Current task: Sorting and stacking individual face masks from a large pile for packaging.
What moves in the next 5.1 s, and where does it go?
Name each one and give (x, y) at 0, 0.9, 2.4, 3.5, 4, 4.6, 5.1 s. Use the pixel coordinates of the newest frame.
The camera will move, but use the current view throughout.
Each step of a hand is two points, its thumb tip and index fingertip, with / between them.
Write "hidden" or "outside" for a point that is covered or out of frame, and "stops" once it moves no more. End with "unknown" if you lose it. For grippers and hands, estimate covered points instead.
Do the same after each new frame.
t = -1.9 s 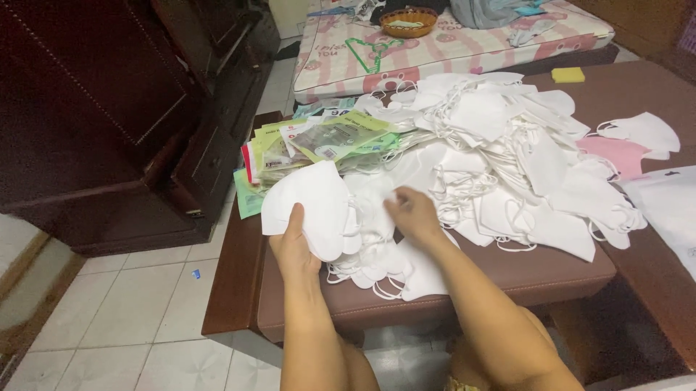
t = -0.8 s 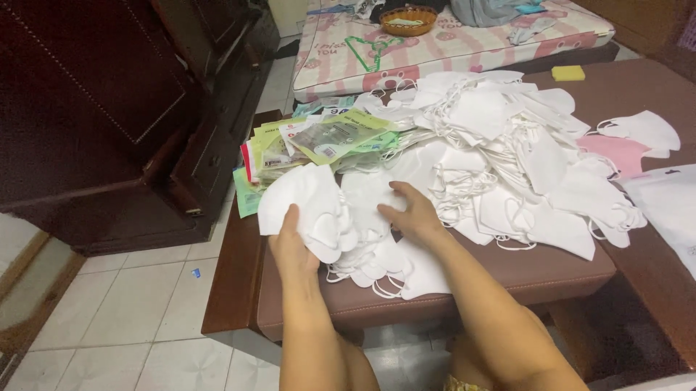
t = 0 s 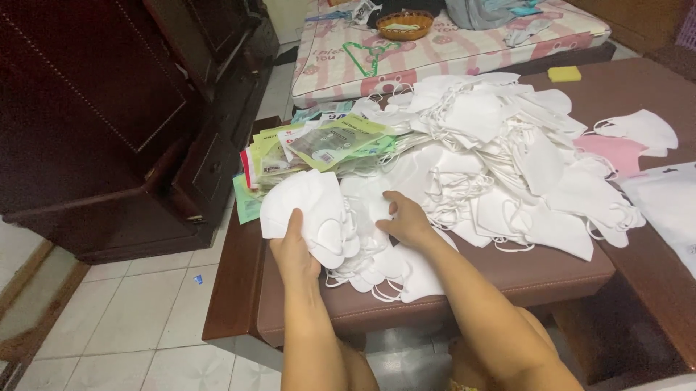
stack of white face masks: (308, 215) (336, 226) (319, 220) (295, 212) (327, 219) (301, 209) (308, 212)
white face mask: (365, 202) (339, 209) hidden hidden hidden hidden hidden
white face mask: hidden hidden hidden (365, 190) (324, 201) hidden hidden
white face mask: hidden hidden hidden hidden hidden (366, 201) (374, 169)
left hand: (296, 207)/(291, 209) (337, 204)/(321, 205) (305, 201)/(300, 206) (280, 208)/(275, 209) (301, 197)/(307, 203) (284, 212)/(281, 210) (296, 205)/(287, 210)
right hand: (379, 224)/(387, 196) (376, 204)/(374, 202) (380, 200)/(383, 200) (389, 202)/(392, 197) (361, 222)/(357, 212) (389, 236)/(373, 217) (394, 199)/(389, 186)

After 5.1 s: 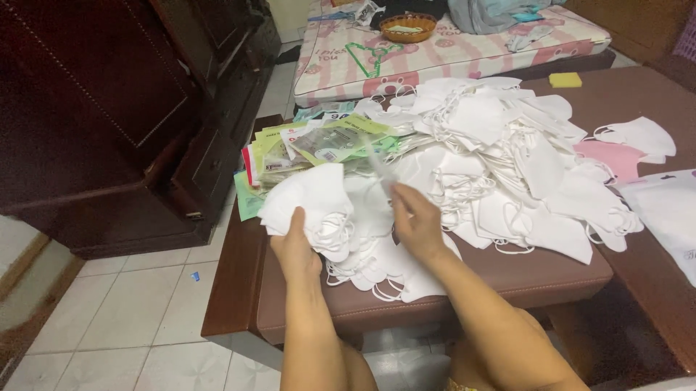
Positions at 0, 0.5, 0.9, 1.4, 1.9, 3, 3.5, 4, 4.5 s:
stack of white face masks: (309, 209) (320, 211) (303, 207) (299, 208) (300, 206) (292, 206) (289, 207) (303, 209) (315, 211)
white face mask: (376, 166) (321, 191) hidden hidden hidden hidden hidden hidden hidden
white face mask: hidden hidden (367, 197) (366, 191) (382, 167) hidden hidden hidden hidden
white face mask: hidden hidden hidden hidden hidden (365, 198) (363, 198) (367, 165) (313, 192)
left hand: (297, 202)/(288, 207) (302, 204)/(289, 205) (285, 206)/(283, 209) (284, 205)/(276, 207) (288, 203)/(276, 205) (276, 207)/(269, 208) (271, 208)/(263, 208) (290, 206)/(278, 208) (306, 202)/(291, 202)
right hand: (396, 197)/(391, 184) (376, 214)/(364, 198) (387, 238)/(357, 221) (405, 206)/(397, 180) (421, 193)/(419, 167) (363, 247)/(351, 231) (398, 192)/(393, 182) (407, 190)/(403, 172) (363, 228)/(342, 216)

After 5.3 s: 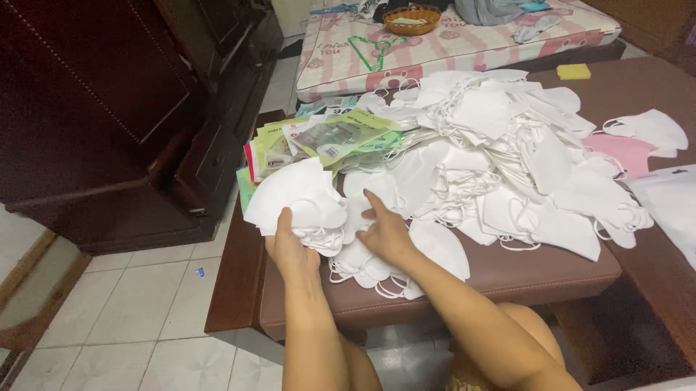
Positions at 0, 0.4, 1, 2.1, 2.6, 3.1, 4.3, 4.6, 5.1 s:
stack of white face masks: (297, 205) (312, 205) (338, 213) (372, 206) (373, 206) (374, 208) (342, 204) stops
white face mask: (368, 195) (395, 179) (335, 199) hidden hidden hidden hidden hidden hidden
left hand: (286, 203)/(275, 203) (305, 200)/(285, 200) (338, 204)/(317, 200) (378, 228)/(343, 196) (381, 225)/(325, 178) (385, 230)/(352, 187) (322, 196)/(336, 194) stops
right hand: (362, 236)/(367, 193) (428, 165)/(446, 146) (366, 216)/(366, 194) (387, 242)/(388, 197) (380, 235)/(386, 202) (382, 234)/(383, 218) (378, 209)/(373, 195) (382, 208)/(389, 167) (378, 218)/(374, 199)

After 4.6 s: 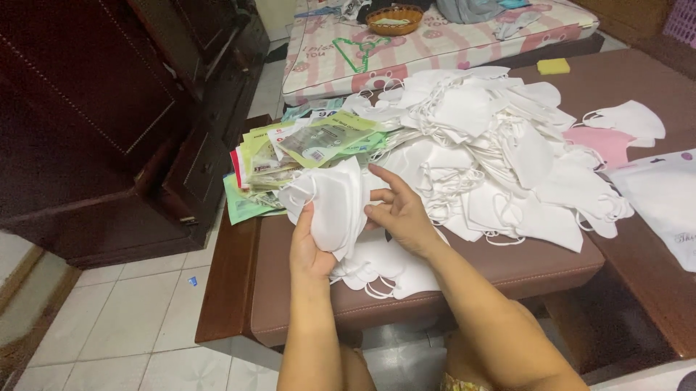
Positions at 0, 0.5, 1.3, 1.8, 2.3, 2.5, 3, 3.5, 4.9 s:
right hand: (368, 209)/(373, 168) (364, 220)/(360, 201) (360, 233)/(356, 197) (358, 220)/(366, 174) (363, 209)/(356, 199) (364, 209)/(370, 173) (360, 212)/(358, 191) (358, 215)/(354, 193) (355, 236)/(351, 200)

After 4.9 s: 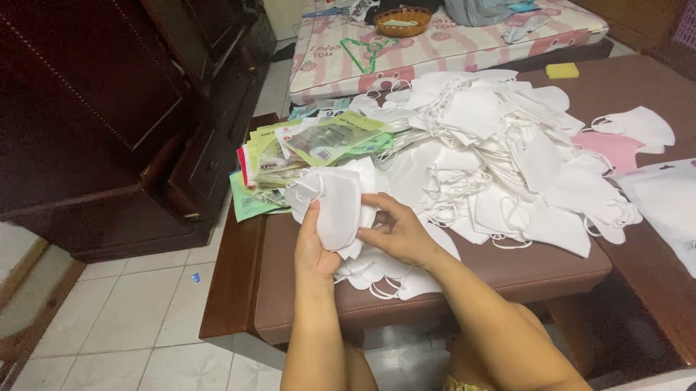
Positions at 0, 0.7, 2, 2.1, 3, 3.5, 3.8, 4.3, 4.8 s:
stack of white face masks: (333, 206) (333, 206) (338, 207) (337, 207) (347, 207) (364, 210) (365, 214) (341, 200) (415, 162)
left hand: (313, 202)/(328, 198) (312, 201)/(328, 198) (317, 201)/(330, 198) (317, 202)/(328, 199) (354, 220)/(340, 215) (377, 240)/(348, 203) (379, 240)/(358, 217) (355, 213)/(340, 210) (335, 209)/(330, 202)
right hand: (361, 235)/(358, 199) (360, 233)/(358, 206) (367, 219)/(382, 171) (367, 219)/(392, 165) (371, 228)/(388, 174) (371, 236)/(387, 211) (377, 236)/(380, 209) (376, 211)/(381, 190) (428, 172)/(438, 157)

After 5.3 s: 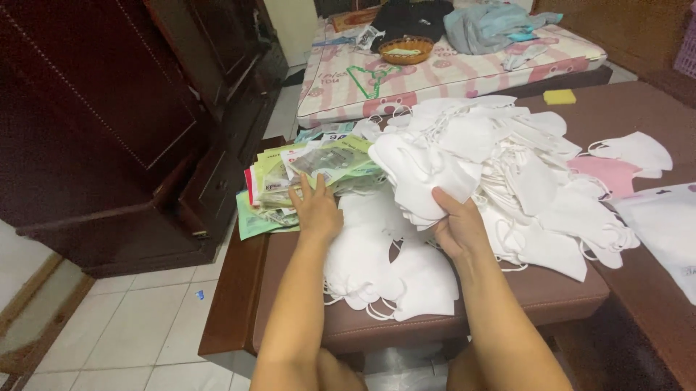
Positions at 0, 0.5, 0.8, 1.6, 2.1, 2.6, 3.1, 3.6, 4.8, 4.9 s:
stack of white face masks: (425, 176) (430, 172) (418, 181) (388, 197) (366, 233) (368, 240) (369, 248) (359, 249) (335, 212) (335, 213)
yellow-green plastic mask pouch: (332, 160) (309, 224) (265, 288) (269, 273) (319, 263) (302, 256) (316, 250) (319, 246) (333, 209) (335, 211)
left hand: (338, 210)/(327, 189) (267, 283)/(265, 273) (264, 283)/(261, 278) (291, 269)/(290, 259) (346, 237)/(343, 231) (326, 242)/(330, 235) (342, 241)/(343, 233) (351, 241)/(351, 234) (368, 237)/(368, 239) (364, 235)/(364, 236)
right hand: (436, 191)/(447, 175) (443, 191)/(444, 173) (432, 195)/(441, 179) (410, 208)/(410, 186) (386, 234)/(383, 217) (399, 245)/(383, 219) (374, 244)/(377, 228) (379, 253)/(379, 236) (368, 247)/(375, 251) (367, 249)/(373, 253)

